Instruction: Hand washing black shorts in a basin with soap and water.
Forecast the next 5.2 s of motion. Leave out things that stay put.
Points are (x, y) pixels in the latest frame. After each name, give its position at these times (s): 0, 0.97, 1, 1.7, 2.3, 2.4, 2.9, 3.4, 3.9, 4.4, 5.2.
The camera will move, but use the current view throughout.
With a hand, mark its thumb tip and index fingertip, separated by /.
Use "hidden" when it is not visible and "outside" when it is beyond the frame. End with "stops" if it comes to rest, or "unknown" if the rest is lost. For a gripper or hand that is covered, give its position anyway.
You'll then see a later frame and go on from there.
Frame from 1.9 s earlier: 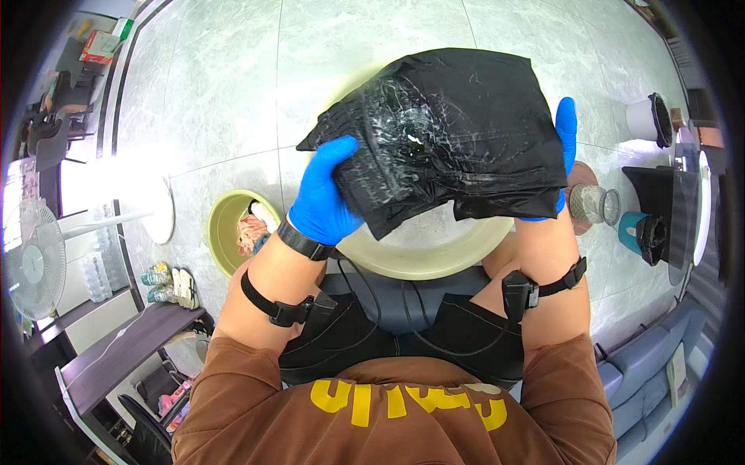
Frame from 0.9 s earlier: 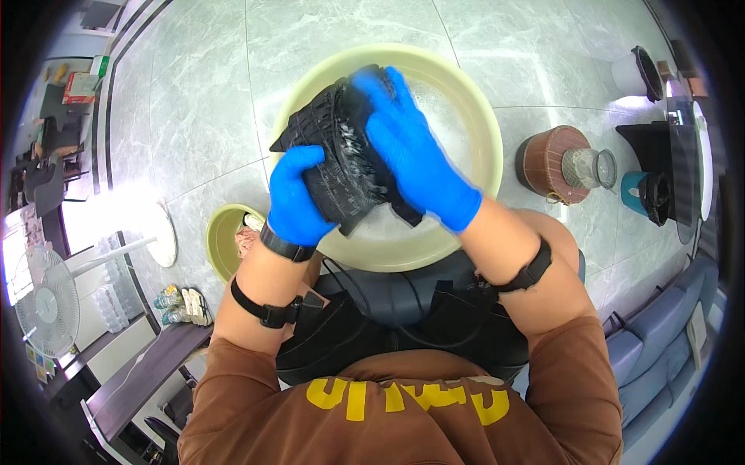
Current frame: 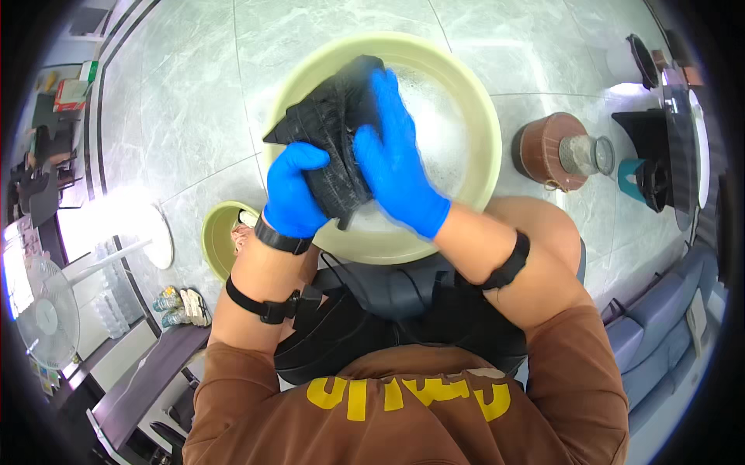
black shorts: (335, 130) (338, 123) (343, 123) (329, 125) (358, 89) (352, 96) (350, 104) (356, 118) (353, 116) (345, 122) (335, 140)
left hand: (308, 158)/(345, 104) (356, 147)/(339, 99) (363, 150)/(341, 101) (325, 116)/(327, 88) (396, 161)/(378, 105) (422, 187)/(413, 124) (362, 136)/(287, 82) (311, 133)/(330, 97) (374, 137)/(360, 105) (350, 129)/(355, 107) (323, 123)/(350, 101)
right hand: (359, 120)/(370, 72) (373, 105)/(337, 92) (379, 94)/(335, 88) (346, 143)/(342, 108) (407, 90)/(360, 86) (421, 70)/(369, 69) (404, 67)/(351, 73) (433, 53)/(374, 61) (367, 97)/(342, 91) (366, 117)/(345, 106) (356, 136)/(342, 114)

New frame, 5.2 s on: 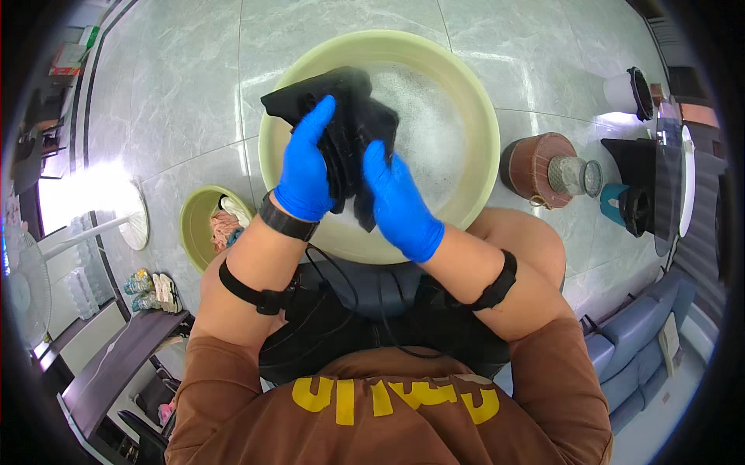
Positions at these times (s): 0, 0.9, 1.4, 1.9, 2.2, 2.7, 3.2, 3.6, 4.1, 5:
black shorts: (347, 130) (372, 136) (344, 129) (334, 98) (307, 128) (333, 131) (334, 108) (336, 125) (387, 95) outside
left hand: (339, 111)/(368, 94) (358, 136)/(373, 109) (329, 106)/(363, 90) (184, 94)/(227, 56) (235, 103)/(295, 73) (285, 101)/(328, 79) (336, 111)/(345, 96) (280, 97)/(315, 81) (223, 92)/(254, 78) (303, 75)/(331, 78)
right hand: (372, 129)/(357, 105) (399, 91)/(361, 91) (378, 119)/(358, 98) (484, 37)/(441, 40) (370, 114)/(400, 77) (370, 125)/(359, 95) (332, 144)/(344, 91) (404, 95)/(376, 78) (632, 103)/(593, 47) unknown

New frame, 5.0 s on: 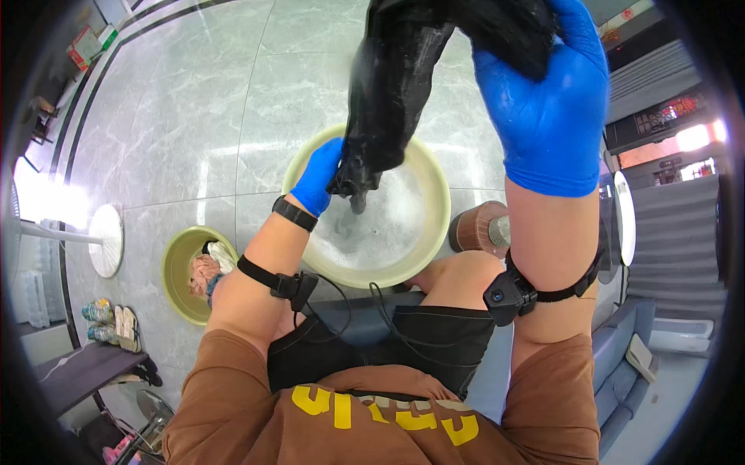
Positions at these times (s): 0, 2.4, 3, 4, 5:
black shorts: (402, 64) (404, 137) (378, 124) (377, 149) (391, 159)
left hand: (343, 138)/(358, 145) (331, 111)/(337, 91) (362, 140)/(346, 91) (287, 138)/(295, 121) (366, 169)/(367, 149)
right hand: outside (455, 151)/(450, 139) (423, 156)/(403, 144) (435, 164)/(420, 141) (368, 211)/(384, 156)

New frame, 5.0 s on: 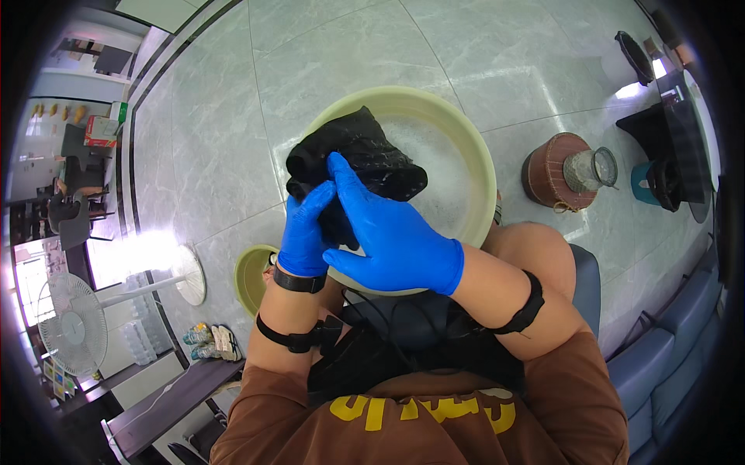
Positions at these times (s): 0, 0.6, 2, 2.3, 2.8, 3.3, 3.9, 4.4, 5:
black shorts: (359, 157) (317, 171) (351, 185) (360, 192) (339, 208) (313, 211) (316, 200) (302, 204) (306, 240)
left hand: (328, 184)/(333, 150) (274, 188)/(303, 145) (314, 202)/(337, 159) (316, 204)/(342, 168) (299, 217)/(337, 166) (266, 218)/(310, 163) (280, 198)/(304, 169) (283, 197)/(295, 168) (271, 192)/(287, 162)
right hand: (338, 241)/(341, 160) (351, 206)/(342, 142) (388, 130)/(386, 134) (396, 109)/(410, 108) (360, 144)/(331, 126) (356, 147)/(334, 148) (336, 154)/(321, 148) (277, 161)/(276, 150) (257, 207)/(239, 189)

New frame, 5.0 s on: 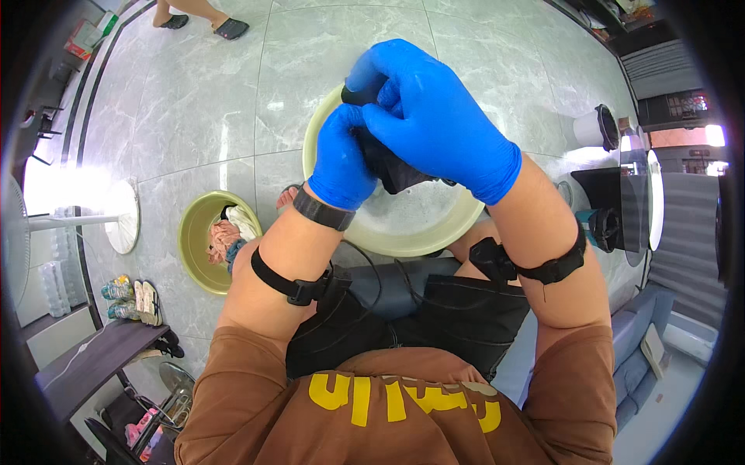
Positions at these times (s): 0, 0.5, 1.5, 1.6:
black shorts: (390, 157) (388, 112) (406, 125) (408, 123)
left hand: (362, 101)/(384, 85) (343, 114)/(366, 94) (384, 140)/(383, 117) (383, 139)/(384, 114)
right hand: (368, 103)/(361, 77) (454, 138)/(449, 114) (438, 116)/(430, 106) (442, 114)/(433, 105)

